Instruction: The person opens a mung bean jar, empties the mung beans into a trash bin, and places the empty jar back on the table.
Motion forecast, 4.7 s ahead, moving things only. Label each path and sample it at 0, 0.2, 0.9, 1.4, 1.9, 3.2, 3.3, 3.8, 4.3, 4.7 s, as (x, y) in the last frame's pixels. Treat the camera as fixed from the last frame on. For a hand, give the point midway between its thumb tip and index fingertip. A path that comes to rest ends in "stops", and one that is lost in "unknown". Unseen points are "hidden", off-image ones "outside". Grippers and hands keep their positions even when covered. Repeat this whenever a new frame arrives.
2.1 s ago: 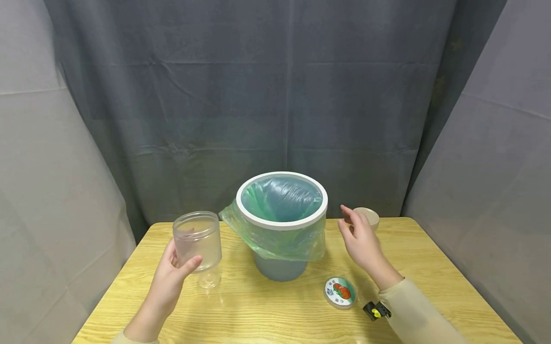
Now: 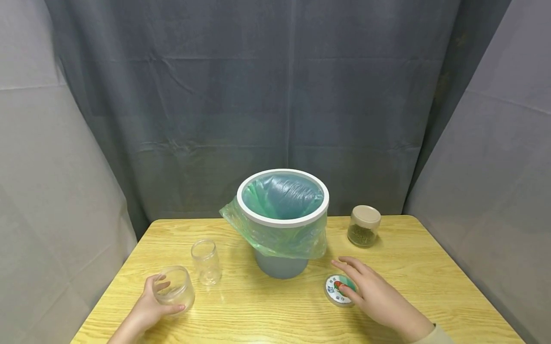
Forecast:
left hand: (185, 286) (186, 284) (178, 272) (187, 258) (214, 256) (245, 267) stops
right hand: (341, 272) (340, 272) (340, 273) (344, 271) (357, 257) (364, 209) (364, 209) (367, 212) stops

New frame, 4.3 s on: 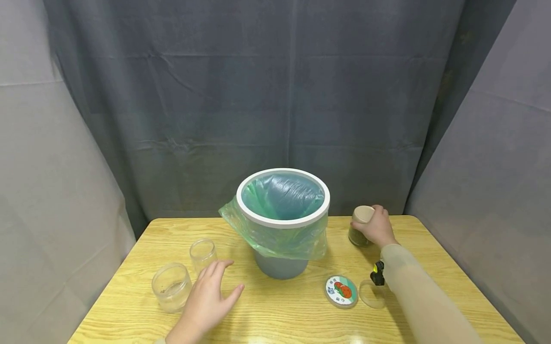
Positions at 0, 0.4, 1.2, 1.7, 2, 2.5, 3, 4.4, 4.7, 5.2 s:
clear mung bean jar: (362, 229) (364, 230) (365, 221) (347, 228) (332, 237) (306, 254) (291, 266) (296, 282) (295, 284) (294, 294)
beige screw lid: (365, 215) (366, 215) (371, 203) (354, 207) (339, 214) (312, 228) (296, 242) (304, 260) (306, 266) (310, 278)
left hand: (247, 270) (246, 270) (235, 236) (248, 226) (264, 225) (288, 234) (303, 253) (308, 277) (308, 279) (312, 289)
right hand: (368, 213) (369, 214) (372, 199) (353, 202) (336, 208) (309, 222) (294, 236) (298, 253) (302, 258) (299, 267)

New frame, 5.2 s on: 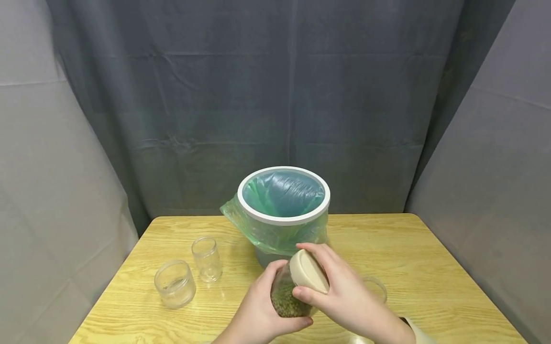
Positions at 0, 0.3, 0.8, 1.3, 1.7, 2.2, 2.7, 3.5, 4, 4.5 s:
clear mung bean jar: (294, 290) (294, 296) (292, 307) (289, 314) (289, 312) (290, 303) (287, 303) (287, 317) (286, 313) (281, 293)
beige screw lid: (309, 273) (307, 279) (304, 288) (302, 296) (301, 297) (304, 289) (303, 290) (305, 306) (304, 304) (297, 277)
left hand: (312, 285) (312, 294) (309, 299) (306, 306) (303, 303) (304, 298) (302, 297) (299, 300) (298, 300) (295, 290)
right hand: (299, 263) (299, 268) (296, 277) (293, 289) (292, 293) (300, 279) (296, 282) (298, 303) (300, 300) (303, 274)

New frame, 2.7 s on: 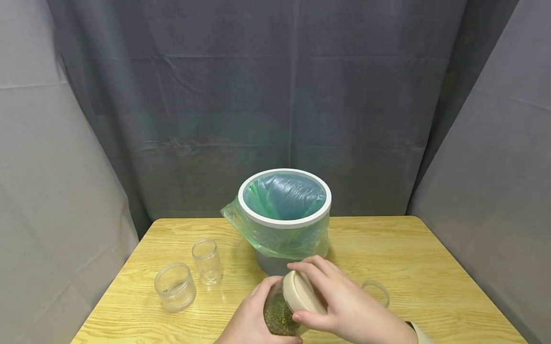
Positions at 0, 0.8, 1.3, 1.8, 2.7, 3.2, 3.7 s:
clear mung bean jar: (288, 308) (288, 321) (287, 318) (282, 297) (282, 297) (282, 306) (279, 305)
beige screw lid: (304, 294) (306, 311) (305, 309) (298, 281) (299, 283) (301, 293) (297, 289)
left hand: (303, 302) (300, 304) (299, 305) (296, 294) (297, 294) (295, 301) (291, 300)
right hand: (297, 286) (299, 308) (302, 305) (304, 278) (297, 275) (303, 289) (300, 287)

